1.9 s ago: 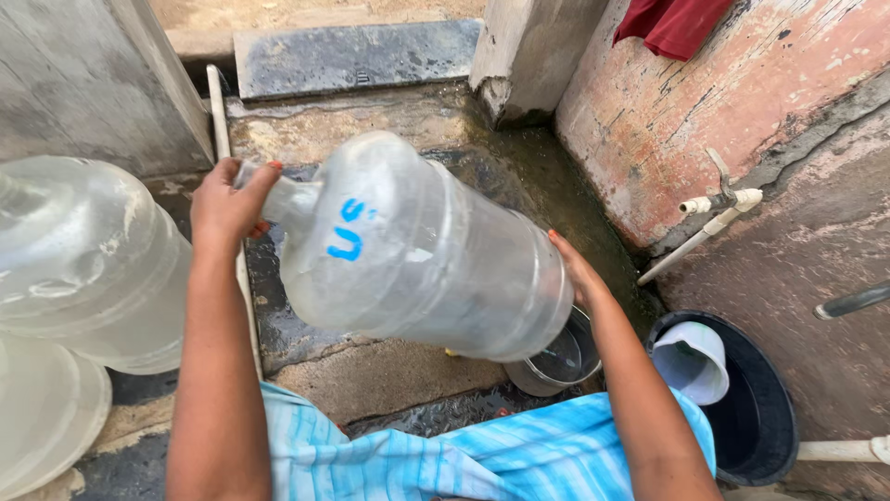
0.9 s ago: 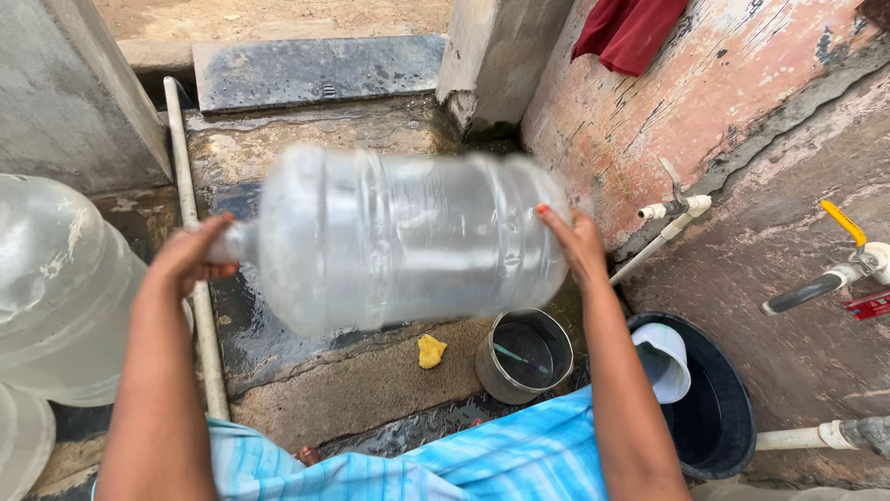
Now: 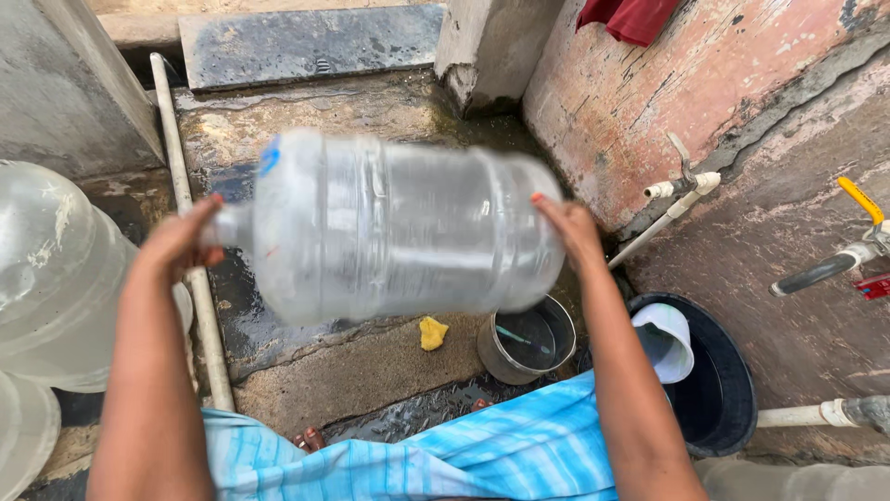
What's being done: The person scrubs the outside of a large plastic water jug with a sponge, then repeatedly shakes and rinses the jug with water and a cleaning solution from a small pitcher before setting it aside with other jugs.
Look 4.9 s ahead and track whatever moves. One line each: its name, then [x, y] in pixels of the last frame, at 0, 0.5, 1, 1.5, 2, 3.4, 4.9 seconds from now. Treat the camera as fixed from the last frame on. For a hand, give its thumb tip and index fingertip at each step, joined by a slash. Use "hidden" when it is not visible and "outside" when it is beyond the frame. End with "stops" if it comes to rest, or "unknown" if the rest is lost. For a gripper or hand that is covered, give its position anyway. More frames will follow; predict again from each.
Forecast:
large clear plastic water jug with blue lettering: [403, 228] [405, 165] [404, 164] [415, 190] [401, 142] [410, 167] [404, 164]
left hand: [219, 197]/[223, 216] [150, 183]/[167, 195] [164, 186]/[162, 175] [184, 191]/[194, 210] [116, 182]/[111, 161] [146, 179]/[165, 192] [153, 195]/[141, 183]
right hand: [537, 201]/[546, 220] [621, 191]/[597, 170] [581, 193]/[593, 163] [618, 192]/[599, 174] [635, 190]/[607, 171] [626, 198]/[601, 176] [602, 197]/[595, 183]

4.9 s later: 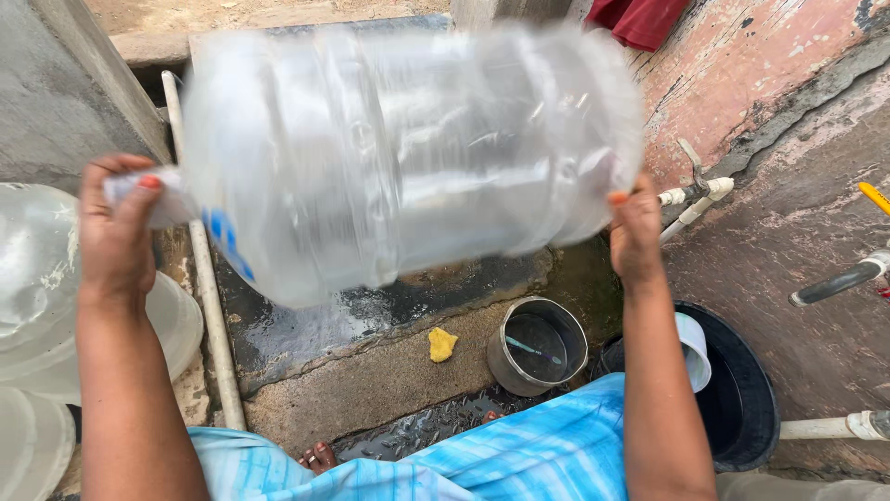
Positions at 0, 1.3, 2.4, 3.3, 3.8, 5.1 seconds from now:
large clear plastic water jug with blue lettering: [409, 157] [428, 157] [459, 151] [426, 173] [414, 281] [414, 137]
left hand: [152, 190]/[140, 178] [126, 183]/[131, 193] [153, 180]/[154, 186] [124, 186]/[129, 191] [237, 236]/[227, 274] [109, 187]/[98, 168]
right hand: [616, 192]/[608, 177] [646, 204]/[630, 155] [674, 185]/[628, 152] [659, 207]/[619, 158] [539, 217]/[543, 237] [707, 193]/[664, 140]

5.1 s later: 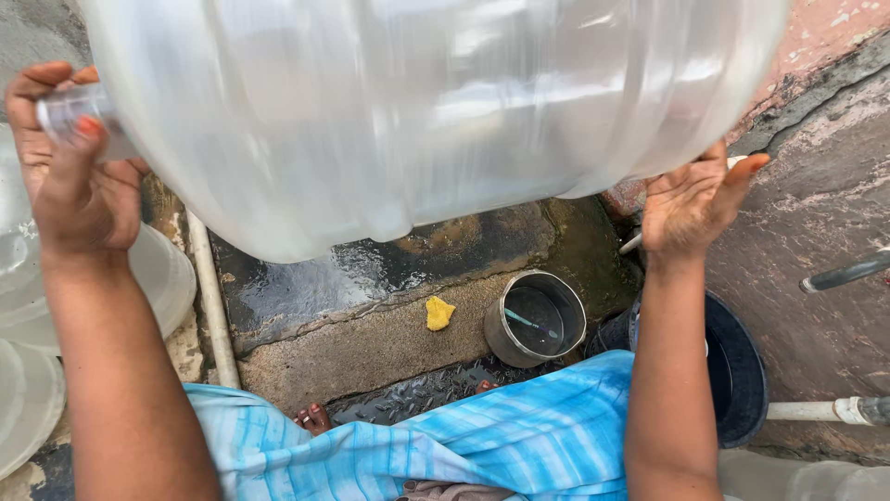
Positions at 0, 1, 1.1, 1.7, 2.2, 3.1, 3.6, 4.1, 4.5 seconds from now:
large clear plastic water jug with blue lettering: [431, 90] [451, 77] [465, 100] [419, 227] [471, 121] [417, 97] [435, 194] [419, 88] [428, 121]
left hand: [92, 132]/[79, 110] [72, 109]/[72, 85] [85, 119]/[118, 96] [219, 173]/[220, 209] [85, 148]/[98, 159] [87, 128]/[87, 99] [190, 143]/[227, 182] [113, 130]/[116, 116] [153, 120]/[185, 140]
right hand: [749, 166]/[701, 107] [747, 169]/[711, 127] [750, 174]/[706, 127] [573, 185]/[561, 206] [750, 188]/[713, 124] [731, 163]/[681, 118] [634, 159]/[596, 151] [719, 159]/[675, 113] [668, 149]/[633, 122]

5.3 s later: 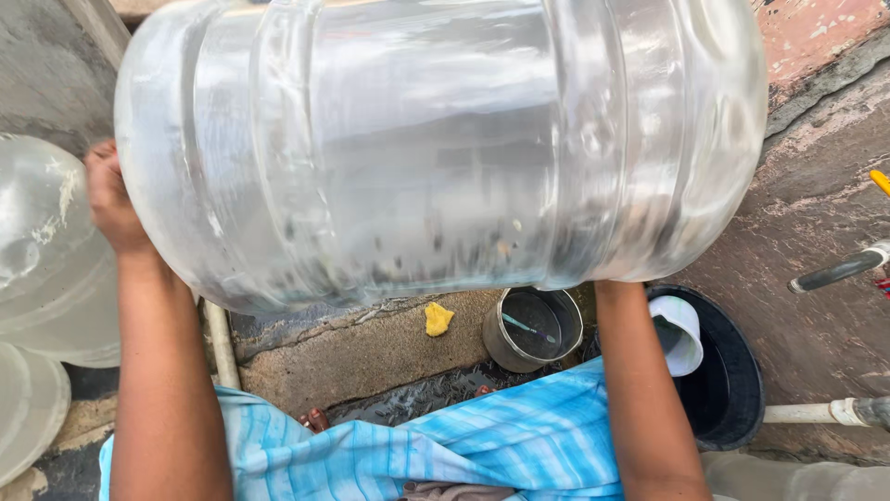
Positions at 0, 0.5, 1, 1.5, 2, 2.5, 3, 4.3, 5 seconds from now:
large clear plastic water jug with blue lettering: [438, 146] [413, 262] [439, 147] [412, 258] [418, 127] [391, 260] [469, 131] [406, 200] [457, 123]
left hand: [132, 148]/[127, 140] [235, 207]/[232, 250] [131, 150]/[135, 139] [236, 203]/[234, 241] [85, 132]/[104, 92] [216, 189]/[197, 216] [122, 148]/[140, 154] [203, 178]/[209, 201] [104, 161]/[105, 169]
right hand: [665, 184]/[609, 142] [541, 195]/[554, 221] [674, 193]/[627, 160] [532, 203]/[535, 222] [688, 187]/[641, 151] [526, 213]/[520, 230] [681, 193]/[646, 154] [577, 168]/[551, 181] [719, 181]/[707, 131]

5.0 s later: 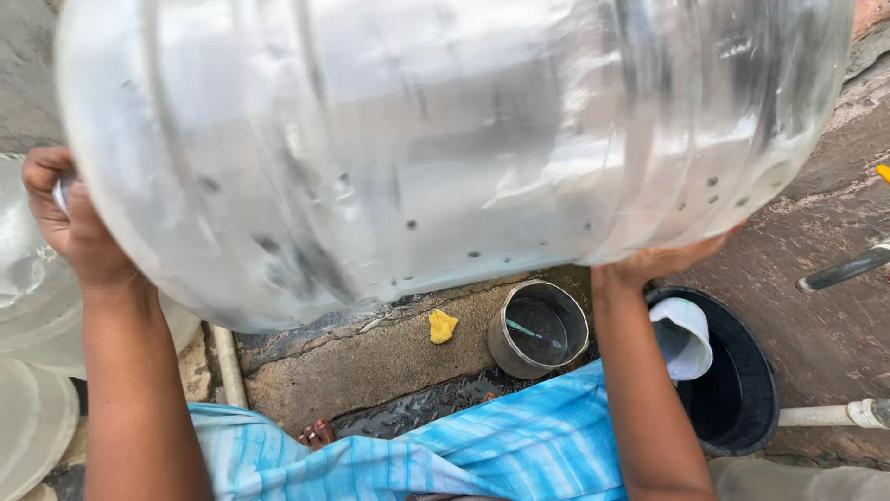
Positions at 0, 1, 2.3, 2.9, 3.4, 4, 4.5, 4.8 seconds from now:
large clear plastic water jug with blue lettering: [452, 136] [451, 127] [422, 244] [441, 77] [407, 267] [461, 136] [418, 261] [423, 90]
left hand: [93, 181]/[94, 190] [89, 169]/[97, 154] [231, 203]/[240, 241] [75, 137]/[66, 140] [247, 216]/[225, 246] [160, 172]/[161, 163] [260, 224]/[256, 259] [152, 148]/[121, 107]
right hand: [728, 193]/[714, 139] [688, 187]/[636, 139] [561, 193]/[552, 208] [757, 147]/[691, 81] [512, 215]/[524, 236] [660, 173]/[617, 138] [524, 206]/[542, 226] [642, 161]/[606, 132]

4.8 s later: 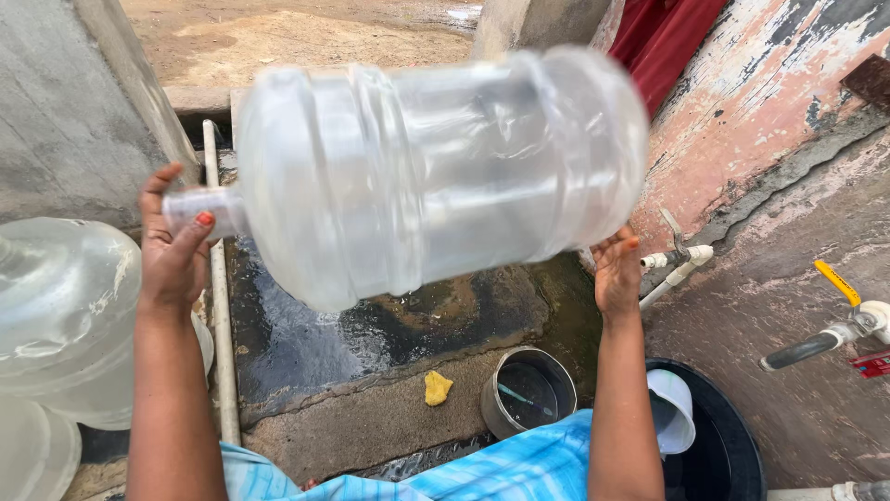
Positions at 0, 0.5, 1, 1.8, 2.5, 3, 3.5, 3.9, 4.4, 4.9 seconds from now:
large clear plastic water jug with blue lettering: [437, 175] [428, 255] [412, 185] [414, 283] [426, 269] [439, 173] [416, 242] [410, 250] [401, 214] [422, 243]
left hand: [205, 218]/[185, 183] [261, 230]/[256, 245] [169, 228]/[153, 204] [249, 246]/[242, 279] [257, 240]/[253, 257] [184, 228]/[168, 206] [212, 228]/[226, 249] [213, 239]/[201, 245] [153, 230]/[164, 245] [234, 234]/[230, 231]
right hand: [631, 242]/[601, 212] [573, 237]/[569, 240] [620, 240]/[591, 215] [543, 255]/[542, 268] [561, 245]/[565, 253] [676, 261]/[638, 210] [592, 243]/[577, 236] [568, 251]/[560, 246] [613, 252]/[584, 227] [565, 248]/[571, 238]

